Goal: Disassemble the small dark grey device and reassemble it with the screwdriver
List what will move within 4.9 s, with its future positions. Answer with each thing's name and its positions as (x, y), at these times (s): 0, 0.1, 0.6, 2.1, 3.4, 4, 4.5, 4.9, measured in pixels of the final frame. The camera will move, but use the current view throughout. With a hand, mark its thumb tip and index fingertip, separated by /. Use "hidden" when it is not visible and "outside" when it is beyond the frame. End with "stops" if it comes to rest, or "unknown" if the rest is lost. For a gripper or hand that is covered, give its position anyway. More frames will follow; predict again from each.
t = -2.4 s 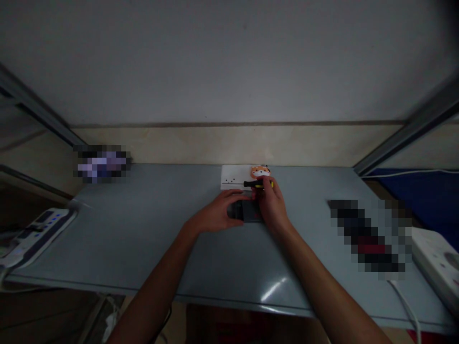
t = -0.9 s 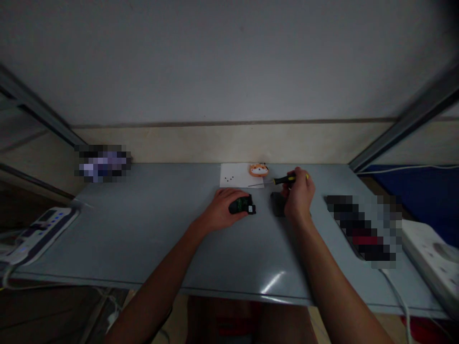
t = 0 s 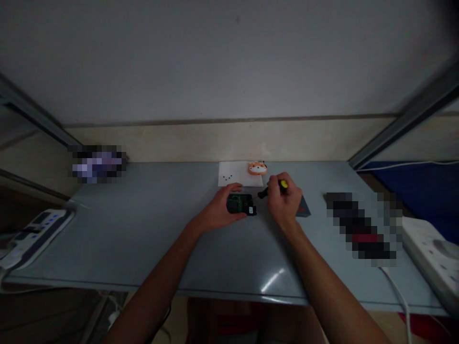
black and yellow screwdriver: (267, 192) (265, 191) (265, 187) (268, 185) (255, 185) (268, 186) (273, 182) (287, 179)
dark grey device cover with red lettering: (298, 205) (298, 205) (298, 205) (298, 205) (298, 205) (298, 205) (298, 205) (286, 204)
green circuit board: (242, 204) (242, 204) (242, 204) (225, 181) (254, 233) (252, 225) stops
left hand: (246, 217)/(241, 188) (245, 216)/(241, 185) (237, 201)/(238, 187) (224, 185)/(220, 169) (259, 246)/(266, 225) (238, 203)/(237, 194) (238, 199)/(239, 198) (243, 178)/(243, 179)
right hand: (271, 176)/(271, 187) (269, 177)/(269, 186) (274, 175)/(270, 183) (274, 170)/(272, 179) (259, 174)/(256, 180) (278, 169)/(272, 179) (288, 166)/(280, 176) (309, 167)/(298, 175)

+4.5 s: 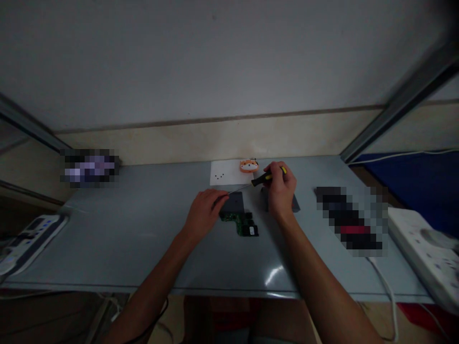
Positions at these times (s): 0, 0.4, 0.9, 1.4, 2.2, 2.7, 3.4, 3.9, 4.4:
black and yellow screwdriver: (260, 179) (276, 175) (278, 174) (276, 175) (268, 173) (268, 177) (270, 177) (267, 178) (261, 179)
dark grey device cover with red lettering: (290, 201) (276, 200) (273, 199) (273, 199) (259, 200) (259, 201) (256, 197) stops
dark grey device base: (230, 203) (230, 203) (230, 203) (228, 202) (218, 197) (218, 197) (220, 198) stops
left hand: (227, 197)/(229, 196) (234, 176)/(235, 177) (237, 173)/(237, 173) (217, 187)/(223, 185) (244, 213)/(247, 212) (245, 223)/(252, 220) (209, 191)/(215, 189) (209, 192)/(217, 192) (210, 193)/(218, 193)
right hand: (273, 162)/(267, 173) (296, 162)/(286, 170) (300, 161)/(289, 169) (294, 163)/(286, 170) (287, 167)/(278, 171) (289, 170)/(278, 174) (292, 170)/(279, 174) (287, 173)/(276, 176) (282, 173)/(271, 177)

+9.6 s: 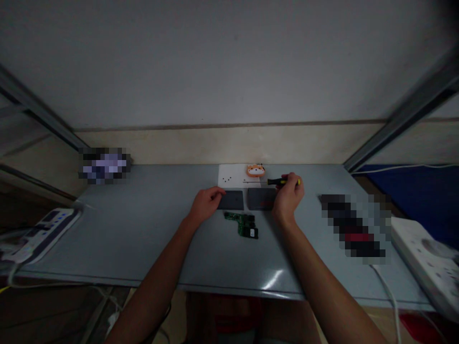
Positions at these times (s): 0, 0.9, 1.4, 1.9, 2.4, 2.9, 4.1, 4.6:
black and yellow screwdriver: (273, 182) (266, 182) (265, 182) (266, 181) (266, 182) (265, 182) (272, 185) (261, 180)
right hand: (293, 173)/(283, 178) (282, 170)/(274, 177) (279, 169)/(272, 177) (279, 169)/(271, 176) (280, 169)/(272, 177) (279, 169)/(271, 177) (284, 174)/(278, 179) (269, 180)/(265, 178)

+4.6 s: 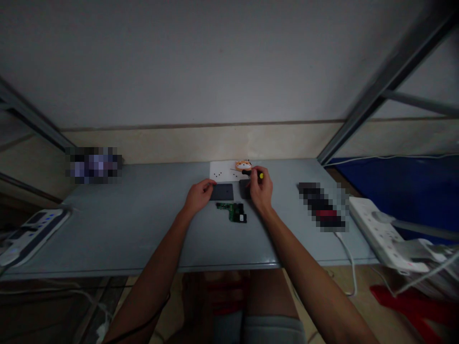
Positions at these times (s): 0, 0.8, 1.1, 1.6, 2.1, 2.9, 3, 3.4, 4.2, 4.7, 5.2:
black and yellow screwdriver: (247, 172) (264, 173) (259, 174) (234, 199) (250, 207) (259, 201) (260, 190) (248, 187) (247, 193) stops
dark grey device cover with red lettering: (248, 189) (256, 190) (258, 186) stops
green circuit board: (234, 211) (234, 211) (234, 211) (234, 211) (231, 208) (235, 199) (234, 191) (227, 183) (225, 191) stops
right hand: (254, 171)/(251, 170) (274, 173)/(271, 174) (262, 182)/(261, 177) (226, 210)/(225, 210) (227, 219)/(228, 210) (238, 210)/(234, 196) (238, 200)/(233, 185) (230, 195)/(226, 182) (226, 200)/(225, 189) stops

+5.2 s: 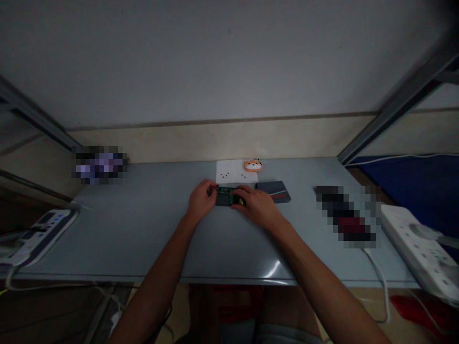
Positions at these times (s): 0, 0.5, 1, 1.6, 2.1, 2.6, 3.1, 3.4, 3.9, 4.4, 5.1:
black and yellow screwdriver: (256, 198) (257, 197) (282, 190) (265, 181) (263, 184) (263, 172) (265, 176) (267, 178) (262, 177) (268, 177) (267, 182)
left hand: (213, 189)/(218, 188) (232, 198)/(232, 182) (240, 207)/(240, 188) stops
right hand: (233, 205)/(232, 193) (245, 193)/(235, 187) (293, 177)/(297, 172) (291, 166)/(271, 171) (290, 164)/(266, 175) (278, 164)/(266, 170) unknown

